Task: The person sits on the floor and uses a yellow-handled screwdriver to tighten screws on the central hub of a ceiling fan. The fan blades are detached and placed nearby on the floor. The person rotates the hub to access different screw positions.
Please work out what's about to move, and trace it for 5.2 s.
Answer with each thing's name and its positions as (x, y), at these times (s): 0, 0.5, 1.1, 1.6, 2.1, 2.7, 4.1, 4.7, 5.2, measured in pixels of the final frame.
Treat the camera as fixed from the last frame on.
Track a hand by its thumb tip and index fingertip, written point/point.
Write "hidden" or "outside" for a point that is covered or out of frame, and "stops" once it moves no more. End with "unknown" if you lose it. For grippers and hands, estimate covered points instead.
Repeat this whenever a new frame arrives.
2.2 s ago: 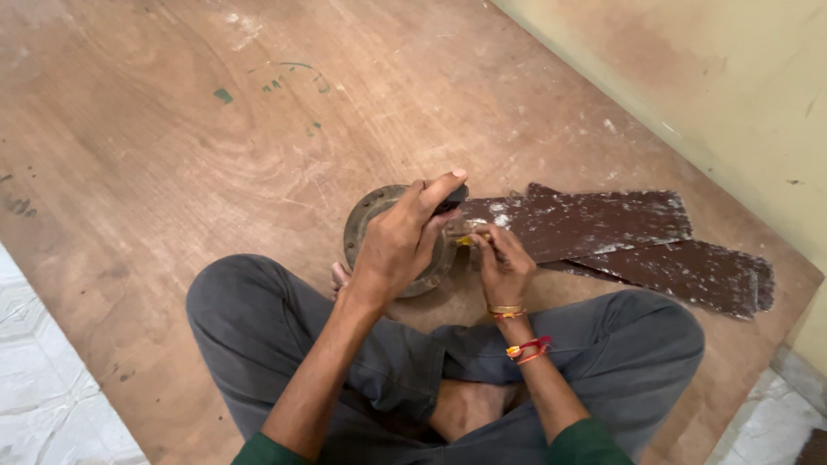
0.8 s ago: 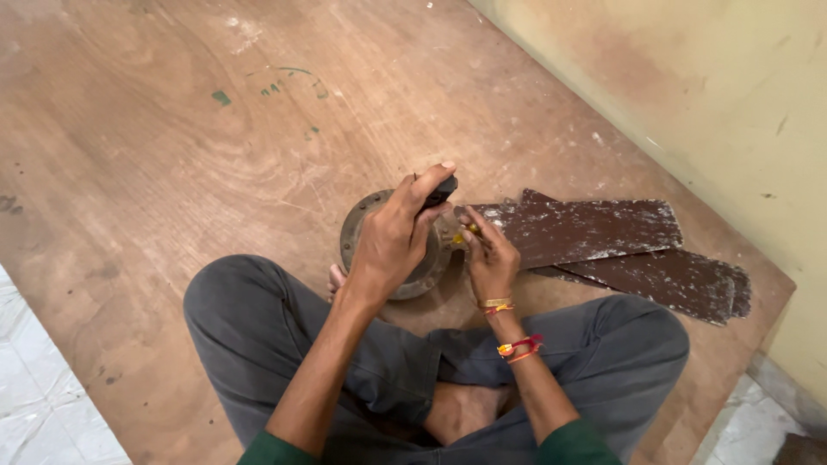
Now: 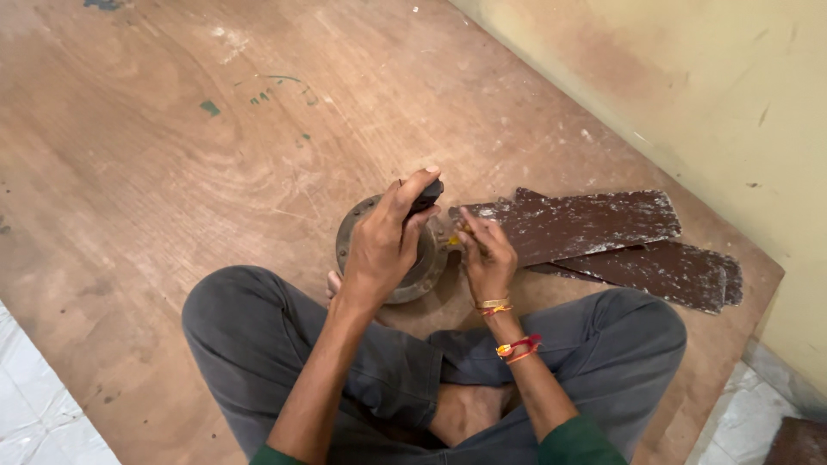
yellow-handled screwdriver: (457, 238) (458, 233) (459, 220) (457, 219) (454, 219) (446, 222) (446, 215) (450, 216) (453, 216)
left hand: (427, 209)/(428, 165) (423, 207)/(425, 164) (423, 208)/(421, 162) (425, 208)/(421, 161) (421, 208)/(422, 161) (407, 207)/(421, 162) (416, 213)/(419, 169) stops
right hand: (462, 232)/(464, 207) (465, 228)/(464, 203) (466, 214)/(471, 198) (464, 211)/(469, 198) (457, 211)/(460, 202) (452, 221)/(446, 210) (445, 219)/(443, 192) (450, 213)/(452, 186) (449, 217)/(451, 196)

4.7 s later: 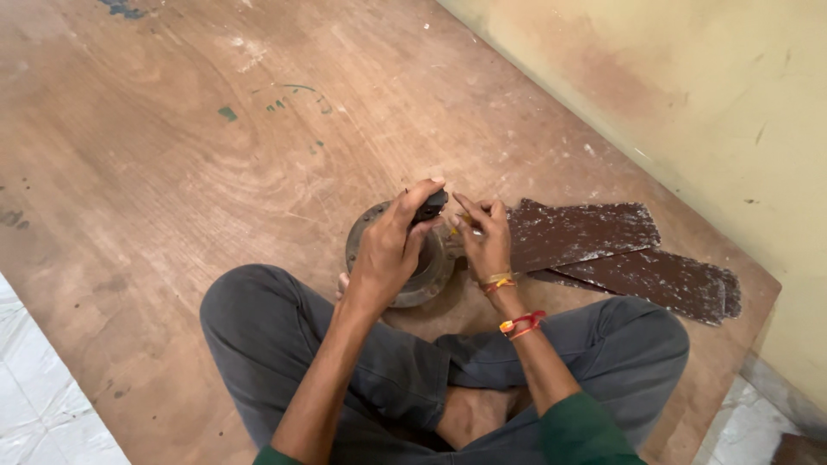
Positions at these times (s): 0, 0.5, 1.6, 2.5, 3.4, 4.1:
yellow-handled screwdriver: (456, 223) (460, 223) (498, 227) hidden hidden (465, 263)
ceiling fan motor hub with downrod: (401, 253) (402, 255) (413, 255) (426, 247) stops
left hand: (428, 222)/(432, 178) (428, 221)/(432, 178) (433, 221)/(441, 179) (448, 221)/(459, 178) stops
right hand: (456, 221)/(459, 194) (456, 224)/(459, 204) (487, 224)/(501, 202) (457, 265)/(452, 246) (453, 257)/(455, 254) (450, 260)/(462, 250)

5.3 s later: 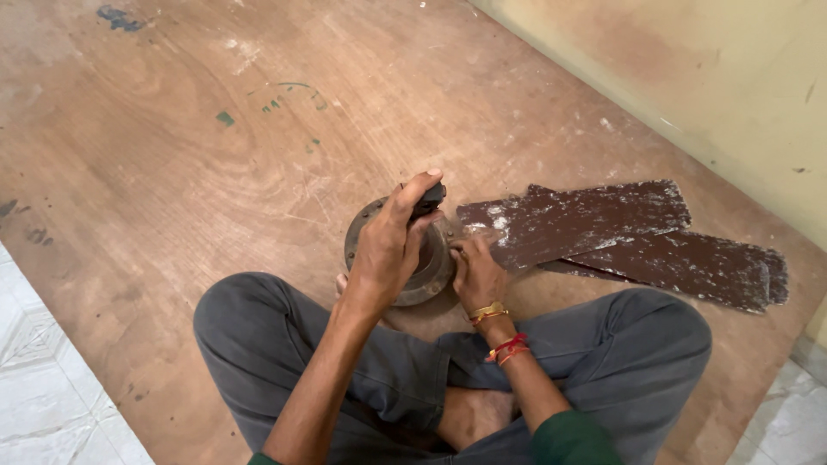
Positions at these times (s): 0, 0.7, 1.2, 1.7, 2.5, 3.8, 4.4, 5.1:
yellow-handled screwdriver: hidden hidden hidden (481, 249) (488, 286) (464, 241) (453, 237) (464, 234)
ceiling fan motor hub with downrod: (399, 251) (396, 249) (393, 249) (396, 251) (394, 252) (390, 254) (381, 249) (379, 248)
right hand: (455, 251)/(453, 244) (459, 254)/(451, 242) (455, 252)/(452, 243) (465, 241)/(462, 238) (497, 238)/(492, 236) (448, 236)/(455, 230) (456, 238)/(445, 227) (447, 229)/(460, 233)

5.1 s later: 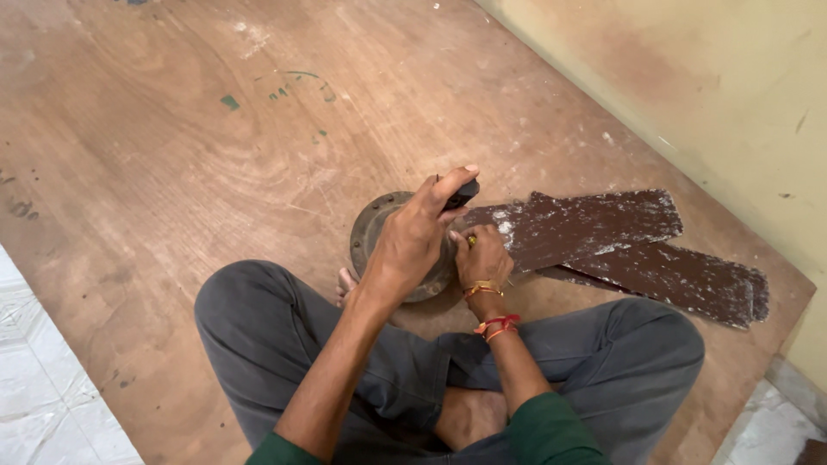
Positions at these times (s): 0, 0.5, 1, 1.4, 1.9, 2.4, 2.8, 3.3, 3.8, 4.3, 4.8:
yellow-handled screwdriver: (470, 240) (472, 240) (471, 242) (471, 241) (470, 240) (466, 238) (470, 242) (470, 237) (465, 236) (489, 295) (546, 256)
small metal screw: hidden hidden hidden hidden hidden hidden hidden hidden hidden (483, 305) (494, 319)
right hand: (454, 234)/(466, 239) (456, 234)/(468, 235) (457, 236)/(465, 237) (456, 235)/(466, 237) (456, 239)/(464, 237) (456, 239)/(463, 233) (453, 241)/(468, 242) (454, 237)/(468, 237) (464, 241)/(456, 230) (484, 311)/(481, 296) (537, 245)/(544, 251)

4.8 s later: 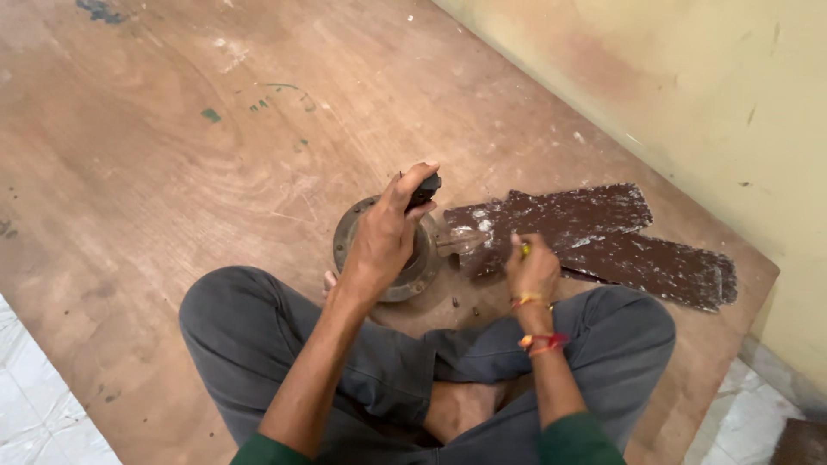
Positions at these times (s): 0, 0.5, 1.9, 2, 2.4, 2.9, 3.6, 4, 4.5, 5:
yellow-handled screwdriver: (525, 249) (519, 259) (470, 296) (473, 296) (479, 247) (454, 226) (446, 228) (439, 227) (465, 276) (452, 294)
brown paint-speckled fan blade: (545, 226) (545, 230) (610, 252) stops
small metal screw: (455, 302) (455, 302) (455, 302) (455, 302) (455, 302) (455, 302) (455, 302) (455, 302) (455, 302) (447, 276)
small metal screw: (476, 311) (476, 311) hidden hidden (461, 245) (437, 230) hidden hidden hidden hidden
right hand: (516, 240)/(523, 245) (502, 255)/(511, 273) (479, 317)/(473, 303) (478, 312)/(474, 304) (461, 251)/(464, 243) (438, 229)/(448, 222) (436, 230)/(448, 229) (436, 229)/(446, 232) (458, 287)/(465, 277) (456, 302)/(463, 294)

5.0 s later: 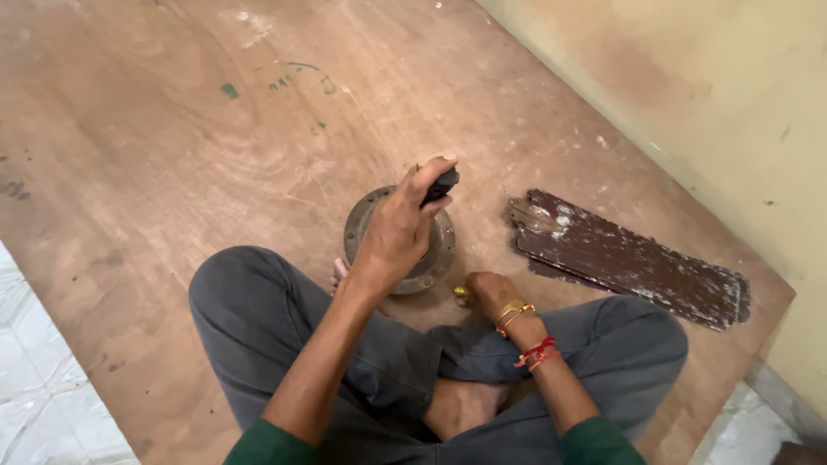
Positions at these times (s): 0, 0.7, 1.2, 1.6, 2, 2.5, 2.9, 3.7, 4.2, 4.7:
yellow-handled screwdriver: (461, 292) (465, 244) (455, 242) (473, 252) (472, 256) (467, 255) (467, 255) (468, 239) (493, 230) (484, 241)
small metal screw: (459, 274) (453, 237) (451, 235) (452, 235) (454, 234) (454, 234) (454, 234) hidden hidden hidden
right hand: (465, 300)/(472, 292) (456, 252)/(463, 246) (460, 247)/(459, 241) (456, 243)/(466, 264) (456, 252)/(458, 244) (453, 247)/(466, 250) (450, 248)/(471, 257) (451, 233)/(464, 225) (492, 233)/(489, 220) (493, 240)/(504, 232)

